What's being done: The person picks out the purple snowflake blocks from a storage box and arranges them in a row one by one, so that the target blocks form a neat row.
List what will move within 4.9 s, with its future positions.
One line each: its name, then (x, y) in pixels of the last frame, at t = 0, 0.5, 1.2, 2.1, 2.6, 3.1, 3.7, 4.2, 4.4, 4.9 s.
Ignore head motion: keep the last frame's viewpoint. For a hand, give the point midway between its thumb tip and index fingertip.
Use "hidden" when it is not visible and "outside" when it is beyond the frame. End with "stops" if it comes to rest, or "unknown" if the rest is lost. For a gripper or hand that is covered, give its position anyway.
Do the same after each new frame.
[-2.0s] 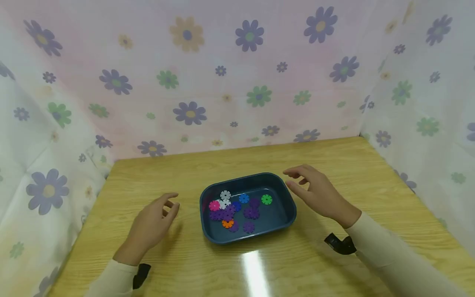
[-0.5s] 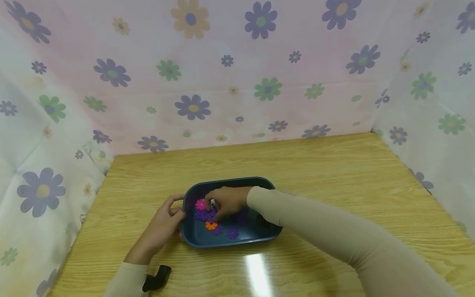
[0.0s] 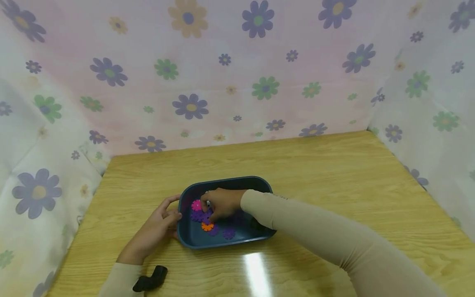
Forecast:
purple snowflake block: (207, 213) (209, 213) (272, 184) (282, 184) (283, 195) stops
right hand: (211, 219) (215, 213) (276, 182) (287, 184) (288, 194) (287, 195) (287, 195) (286, 186) (281, 181) (243, 210)

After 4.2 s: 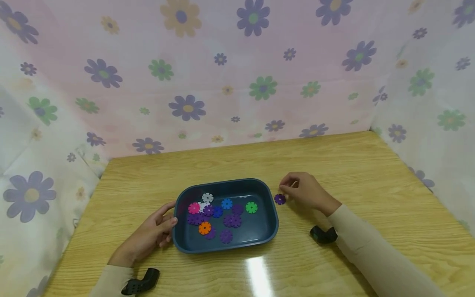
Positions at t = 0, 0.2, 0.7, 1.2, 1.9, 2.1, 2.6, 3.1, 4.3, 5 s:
purple snowflake block: (236, 221) (236, 221) (236, 221) (236, 221) (233, 220) (233, 220) (232, 216) (262, 190) (291, 195) (292, 197)
right hand: (285, 188) (280, 183) (240, 213) (234, 223) (237, 222) (239, 222) (237, 216) (270, 191) (298, 192) (296, 195)

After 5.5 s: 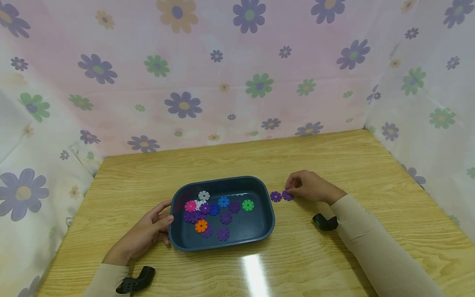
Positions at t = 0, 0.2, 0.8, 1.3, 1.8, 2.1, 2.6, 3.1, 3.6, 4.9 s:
purple snowflake block: (205, 209) (205, 209) (205, 209) (205, 209) (205, 209) (205, 209) (205, 209) (203, 208) (206, 209) (212, 199)
right hand: (293, 192) (292, 192) (293, 191) (281, 182) (228, 190) (209, 201) (203, 210) (205, 209) (208, 211) (215, 198)

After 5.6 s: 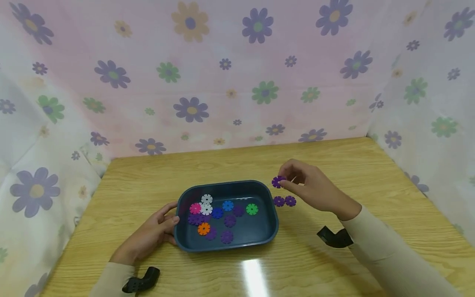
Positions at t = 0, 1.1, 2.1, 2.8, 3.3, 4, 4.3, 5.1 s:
purple snowflake block: (278, 181) (302, 196) stops
right hand: (285, 182) (307, 194) (306, 197) (306, 196) (302, 190) (229, 199) (207, 211) (199, 220)

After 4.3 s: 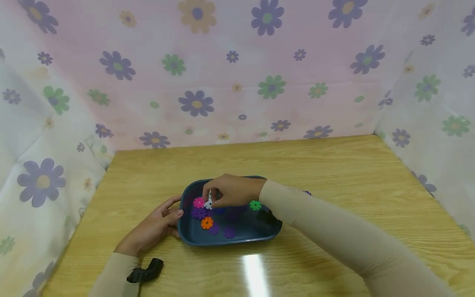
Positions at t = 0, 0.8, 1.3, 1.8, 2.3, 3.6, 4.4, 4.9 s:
purple snowflake block: (206, 213) (206, 213) (206, 213) (205, 211) (208, 209) (313, 179) (318, 190) (318, 193)
right hand: (212, 207) (203, 216) (203, 216) (206, 216) (216, 209) (319, 181) (323, 190) (323, 193)

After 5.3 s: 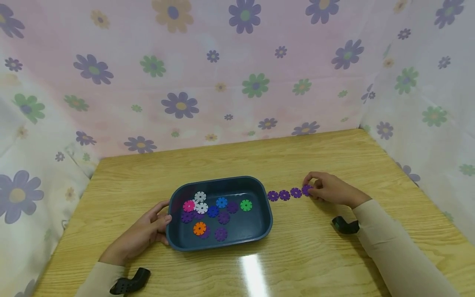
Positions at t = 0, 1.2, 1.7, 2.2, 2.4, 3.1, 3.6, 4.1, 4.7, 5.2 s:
purple snowflake block: (188, 217) (188, 217) (188, 217) (188, 217) (188, 217) (188, 217) (188, 217) (188, 217) (190, 218) (193, 201)
right hand: (310, 190) (311, 191) (311, 191) (292, 176) (265, 176) (190, 211) (187, 216) (189, 219) (193, 218) (198, 202)

